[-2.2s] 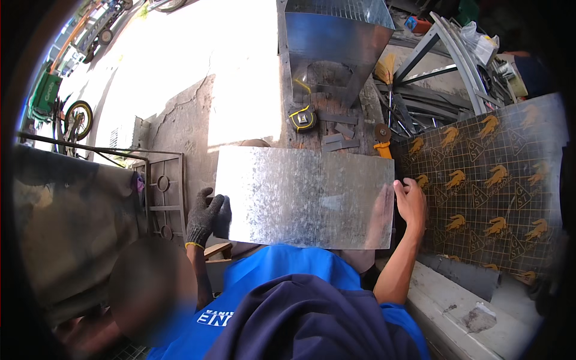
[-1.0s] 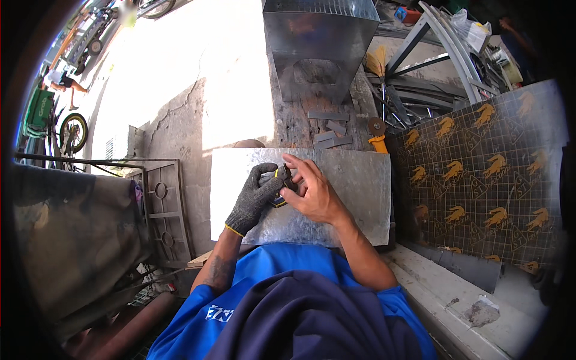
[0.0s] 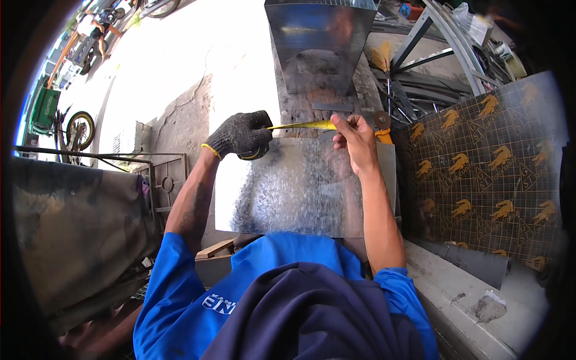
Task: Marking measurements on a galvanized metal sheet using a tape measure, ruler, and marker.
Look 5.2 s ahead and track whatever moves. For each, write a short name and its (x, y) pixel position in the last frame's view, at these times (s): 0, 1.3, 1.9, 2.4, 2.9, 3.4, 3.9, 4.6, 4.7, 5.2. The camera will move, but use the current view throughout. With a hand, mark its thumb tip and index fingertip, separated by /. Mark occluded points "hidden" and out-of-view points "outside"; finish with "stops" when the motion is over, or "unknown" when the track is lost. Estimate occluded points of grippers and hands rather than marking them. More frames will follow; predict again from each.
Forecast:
black and yellow tape measure: (254, 147) (246, 103) (248, 100) (252, 99) (253, 99) (252, 127) (266, 193) (281, 174) (280, 174) (287, 176)
left hand: (272, 132)/(267, 132) (260, 83)/(258, 87) (260, 78)/(257, 83) (265, 79)/(261, 83) (265, 80)/(261, 84) (268, 106)/(266, 111) (295, 175)/(287, 184) (312, 147)/(293, 144) (311, 148)/(287, 143) (306, 151)/(292, 146)
right hand: (334, 118)/(345, 124) (354, 89)/(356, 83) (355, 80)/(355, 78) (357, 81)/(357, 78) (357, 81)/(357, 77) (365, 98)/(364, 93) (386, 187)/(385, 184) (398, 152)/(399, 154) (399, 150)/(398, 152) (389, 161)/(392, 156)

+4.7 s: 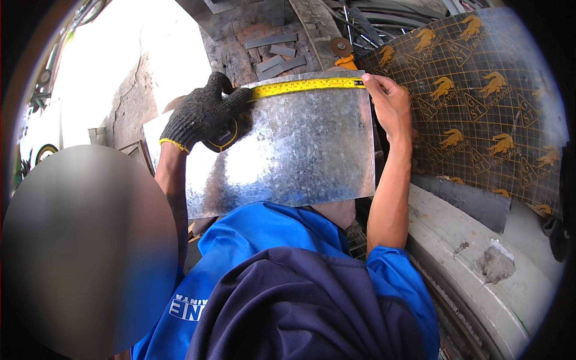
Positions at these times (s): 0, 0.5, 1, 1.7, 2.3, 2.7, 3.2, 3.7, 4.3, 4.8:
black and yellow tape measure: (220, 135) (229, 135) (235, 131) (232, 129) (232, 134) (231, 134) (233, 134) (243, 127) (247, 123) (243, 131)
white marker pen: hidden hidden hidden hidden (458, 6) (407, 77) (400, 63) (381, 73) (378, 71) (391, 69)
left hand: (248, 94)/(223, 95) (245, 99)/(232, 98) (248, 98)/(240, 93) (249, 102)/(243, 96) (250, 99)/(239, 95) (252, 94)/(243, 97) (249, 98)/(236, 96) (255, 101)/(250, 98) (258, 94)/(252, 91) (258, 99)/(250, 95)
right hand: (367, 76)/(367, 79) (355, 90)/(359, 85) (429, 27)/(431, 30) (465, 11)/(467, 11) (475, 12)/(480, 12) (432, 101)/(431, 93) (393, 81)/(388, 68) (372, 72)/(372, 84) (368, 74)/(370, 85) (385, 68)/(384, 59)

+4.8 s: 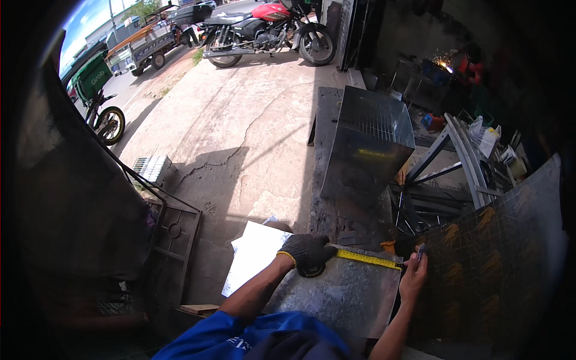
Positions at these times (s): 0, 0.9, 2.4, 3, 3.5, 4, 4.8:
white marker pen: (419, 255) hidden (425, 268) (372, 242) stops
right hand: (416, 254)/(417, 247) (359, 231)/(358, 211) (418, 249)/(413, 248) (350, 233)/(357, 240) (357, 234)/(365, 242) stops

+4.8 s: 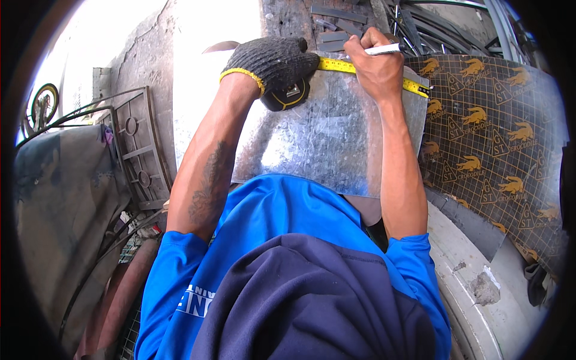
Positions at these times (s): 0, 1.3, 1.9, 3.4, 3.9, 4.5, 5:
black and yellow tape measure: (286, 94) (270, 86) (284, 92) stops
white marker pen: (378, 49) (503, 184) (437, 91) (381, 49) (380, 49) (451, 95) (444, 112)
left hand: (312, 64)/(298, 58) (300, 54)/(296, 55) (313, 62)/(293, 60) (316, 61)/(298, 55) (316, 62)/(299, 59) (315, 62)/(297, 58) (320, 65)/(306, 37)
right hand: (349, 39)/(366, 53) (520, 174)/(486, 144) (424, 61)/(408, 56) (352, 38)/(368, 54) (351, 38)/(367, 54) (431, 56)/(419, 61) (430, 90)/(435, 87)

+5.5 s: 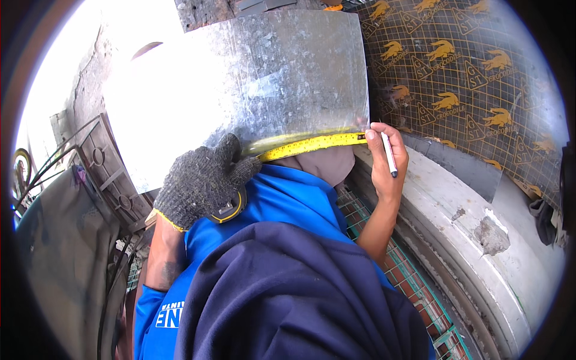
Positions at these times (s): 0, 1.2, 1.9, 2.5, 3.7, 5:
white marker pen: (389, 153) (377, 150) (394, 147) (394, 147) (324, 137) (322, 136)
left hand: (254, 166)/(234, 159) (245, 156)/(229, 150) (243, 156)/(228, 149) stops
right hand: (370, 133)/(372, 127) (365, 125)/(344, 123) (376, 128)/(377, 121) (374, 129)/(375, 125) (289, 122)/(307, 134) (286, 121)/(303, 132)

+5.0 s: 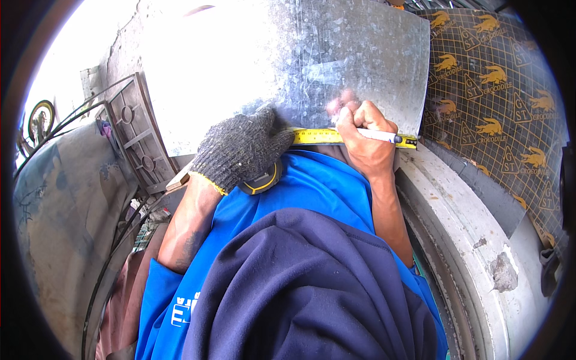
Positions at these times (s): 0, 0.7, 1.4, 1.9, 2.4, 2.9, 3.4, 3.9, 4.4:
black and yellow tape measure: (261, 178) (261, 149) outside outside stops
white marker pen: (373, 134) (469, 179) (465, 151) (498, 22) (511, 52) (522, 102) (414, 207) (353, 211) (343, 208)
flat metal ruler strip: hidden hidden hidden hidden hidden hidden (443, 67) (344, 75) (357, 77)
left hand: (285, 136)/(270, 130) (304, 121)/(284, 114) outside outside outside outside (229, 14)/outside (316, 83)/(312, 39) (330, 76)/(322, 36)
right hand: (340, 111)/(356, 126) (483, 143)/(469, 153) (472, 115)/(435, 99) unknown

